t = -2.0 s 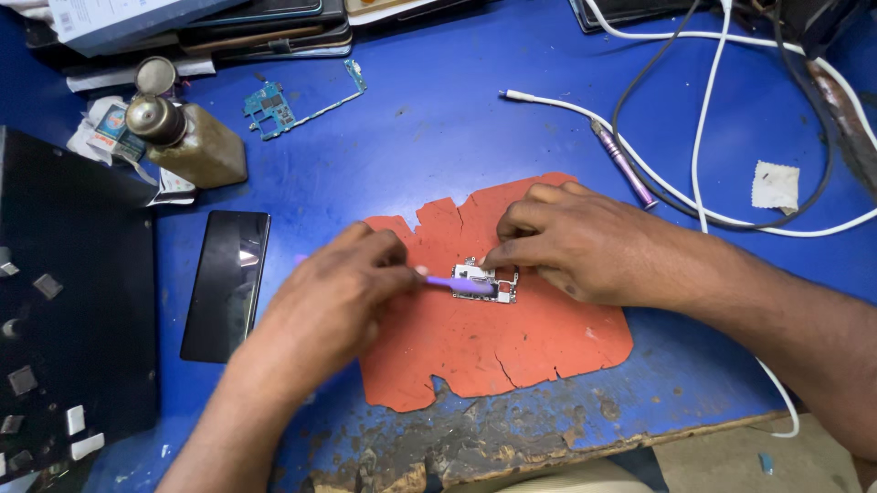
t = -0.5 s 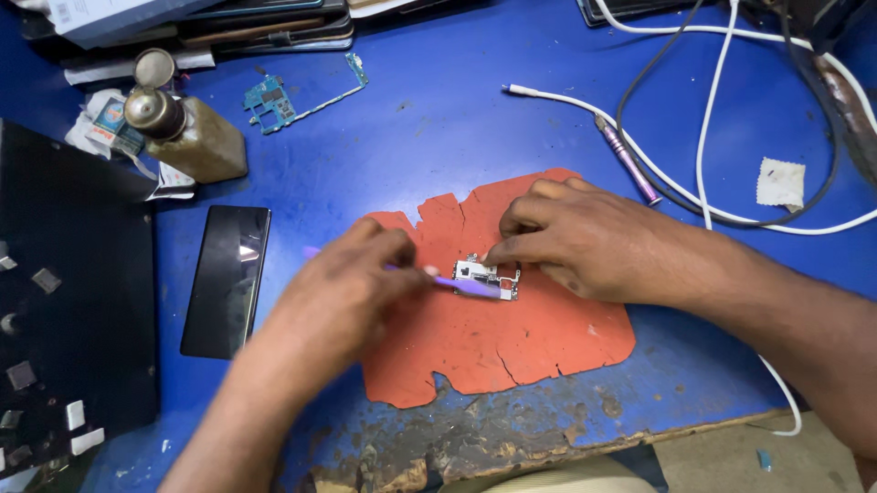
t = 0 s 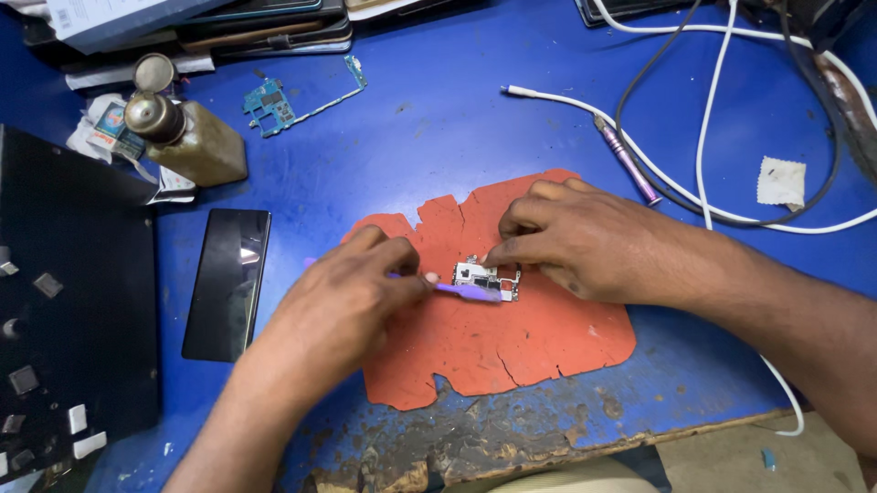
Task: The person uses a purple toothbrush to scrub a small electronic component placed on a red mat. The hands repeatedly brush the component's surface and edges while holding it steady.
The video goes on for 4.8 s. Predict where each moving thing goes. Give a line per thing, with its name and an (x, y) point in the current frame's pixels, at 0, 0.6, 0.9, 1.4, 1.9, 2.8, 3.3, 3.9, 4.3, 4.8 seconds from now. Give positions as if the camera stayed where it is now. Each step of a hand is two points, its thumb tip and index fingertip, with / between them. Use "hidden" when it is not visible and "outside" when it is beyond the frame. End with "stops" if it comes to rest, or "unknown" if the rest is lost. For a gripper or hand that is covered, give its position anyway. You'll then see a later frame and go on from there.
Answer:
purple toothbrush: (438, 286) (458, 285) (435, 273) (438, 275) (451, 281) (436, 287) (438, 273) (439, 275) (440, 288) (419, 276)
left hand: (386, 307)/(419, 283) (422, 304)/(452, 282) (396, 299)/(419, 281) (396, 302)/(429, 276) (401, 302)/(443, 277) (376, 316)/(416, 287) (404, 298)/(435, 273) (397, 302)/(434, 278) (382, 313)/(423, 289) (382, 301)/(412, 284)

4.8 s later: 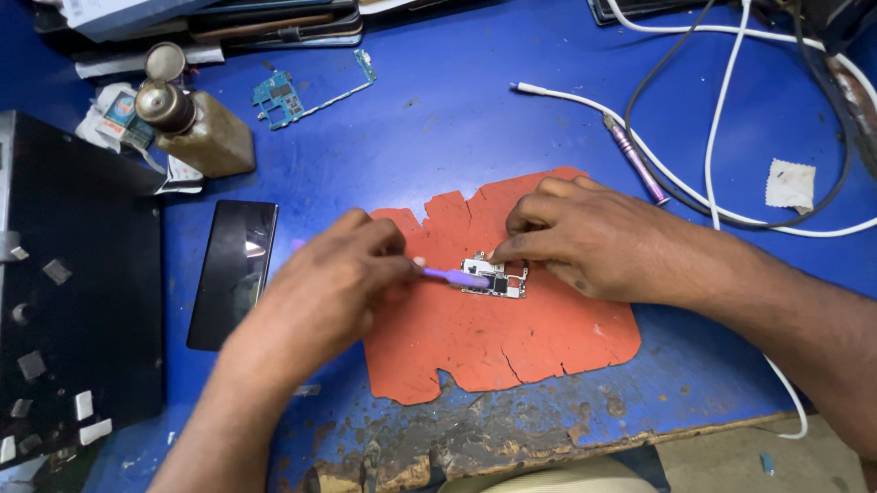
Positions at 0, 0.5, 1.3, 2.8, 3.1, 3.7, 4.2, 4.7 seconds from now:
purple toothbrush: (425, 271) (464, 284) (432, 238) (559, 209) (555, 218) (545, 235) (529, 249) (544, 241)
small silver and black phone logic board: (493, 278) (495, 276) (496, 276) (474, 267) stops
left hand: (387, 295)/(418, 279) (419, 298)/(457, 279) (406, 257)/(430, 235) (447, 294)/(434, 254) (452, 297)/(460, 240) (451, 299)/(454, 257) stops
right hand: (547, 264)/(502, 257) (551, 269)/(502, 258) (533, 237)/(514, 225) (580, 210)/(568, 195) (571, 228)/(552, 208) (584, 241)/(557, 236) (573, 257)/(538, 241) (582, 256)/(540, 239)

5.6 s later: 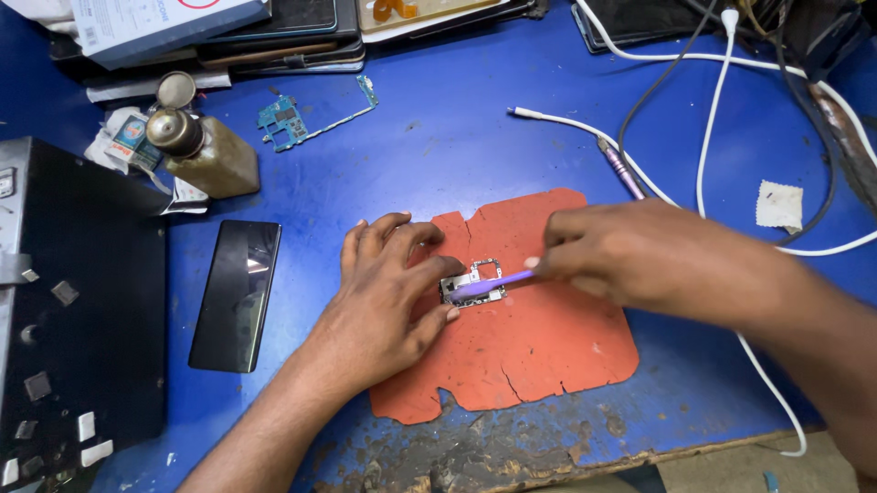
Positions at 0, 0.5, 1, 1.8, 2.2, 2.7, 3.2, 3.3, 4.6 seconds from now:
purple toothbrush: (529, 274) (517, 285) (542, 278) (504, 281) (521, 276) (517, 276) (538, 271) (540, 264) (519, 288)
left hand: (451, 314)/(456, 271) (441, 319)/(459, 272) (424, 326)/(462, 275) stops
right hand: (577, 285)/(539, 278) (577, 293)/(536, 280) (581, 294)/(541, 280) (550, 290)/(511, 275) (575, 291)/(519, 274) (573, 290)/(527, 279) (579, 292)/(539, 278) (574, 287)/(543, 275) (578, 295)/(527, 280)

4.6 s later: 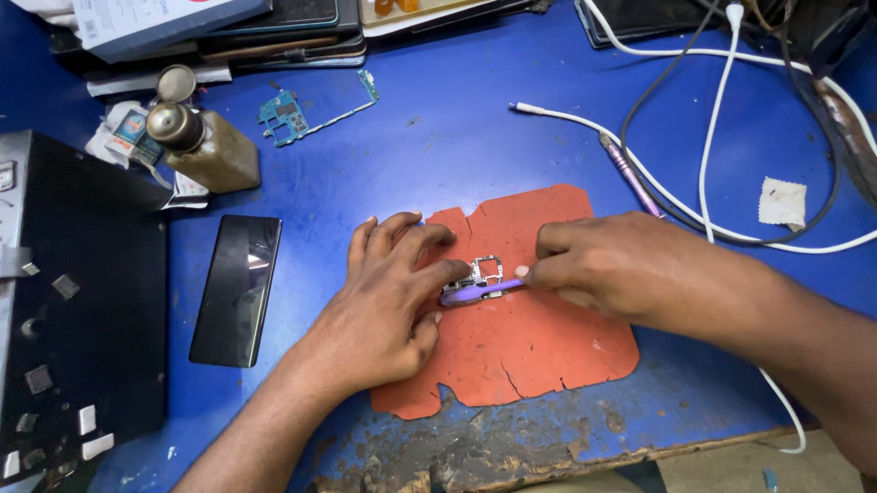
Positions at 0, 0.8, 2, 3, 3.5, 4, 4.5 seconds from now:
purple toothbrush: (519, 283) (528, 278) (535, 266) (521, 280) (544, 275) (514, 287) (531, 268)

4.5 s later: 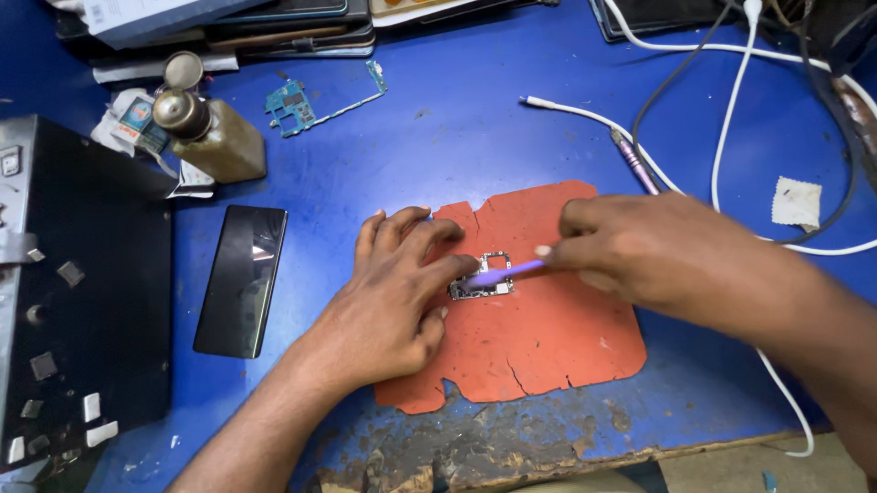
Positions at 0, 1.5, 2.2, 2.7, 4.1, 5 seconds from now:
purple toothbrush: (540, 263) (535, 257) (521, 268) (523, 266) (552, 260) (559, 262)
left hand: (431, 318)/(468, 266) (429, 317)/(469, 259) (433, 313)/(486, 263) (436, 314)/(489, 264) (431, 317)/(486, 266) (432, 316)/(483, 272)
right hand: (583, 282)/(547, 266) (587, 278)/(538, 258) (583, 285)/(533, 266) (591, 284)/(534, 264) (592, 278)/(565, 262) (605, 275)/(578, 266)

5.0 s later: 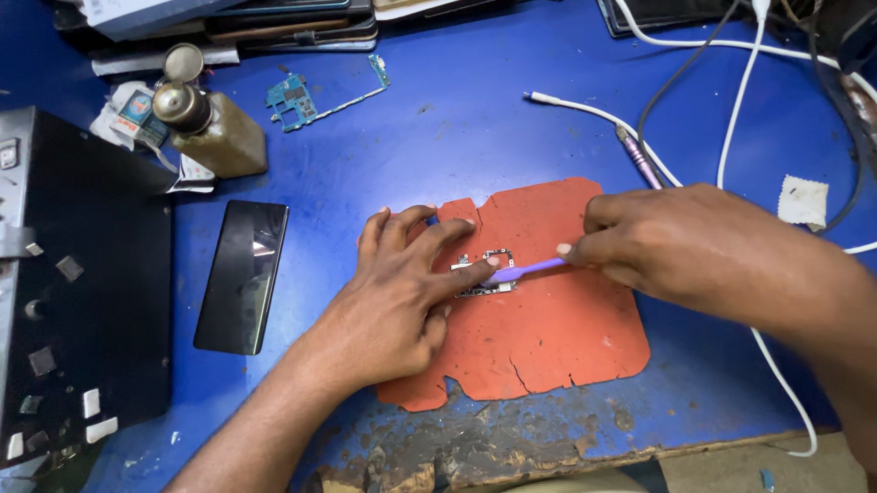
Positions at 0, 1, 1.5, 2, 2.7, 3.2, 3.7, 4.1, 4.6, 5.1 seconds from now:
purple toothbrush: (560, 262) (520, 283) (538, 265) (523, 269) (546, 257) (515, 273) (537, 263) (517, 271) (531, 257) (536, 261)
left hand: (433, 315)/(485, 271) (436, 316)/(471, 251) (433, 317)/(470, 255) (435, 314)/(473, 256) (430, 315)/(469, 257) (435, 315)/(471, 257) (433, 313)/(469, 256) (433, 313)/(472, 255) (434, 315)/(471, 252) (432, 313)/(472, 240)
right hand: (606, 275)/(580, 265) (595, 296)/(552, 279) (579, 286)/(541, 267) (587, 286)/(538, 265) (578, 285)/(540, 264) (586, 285)/(532, 266) (584, 284)/(545, 264) (581, 286)/(538, 267) (575, 284)/(535, 261) (573, 282)/(535, 263)

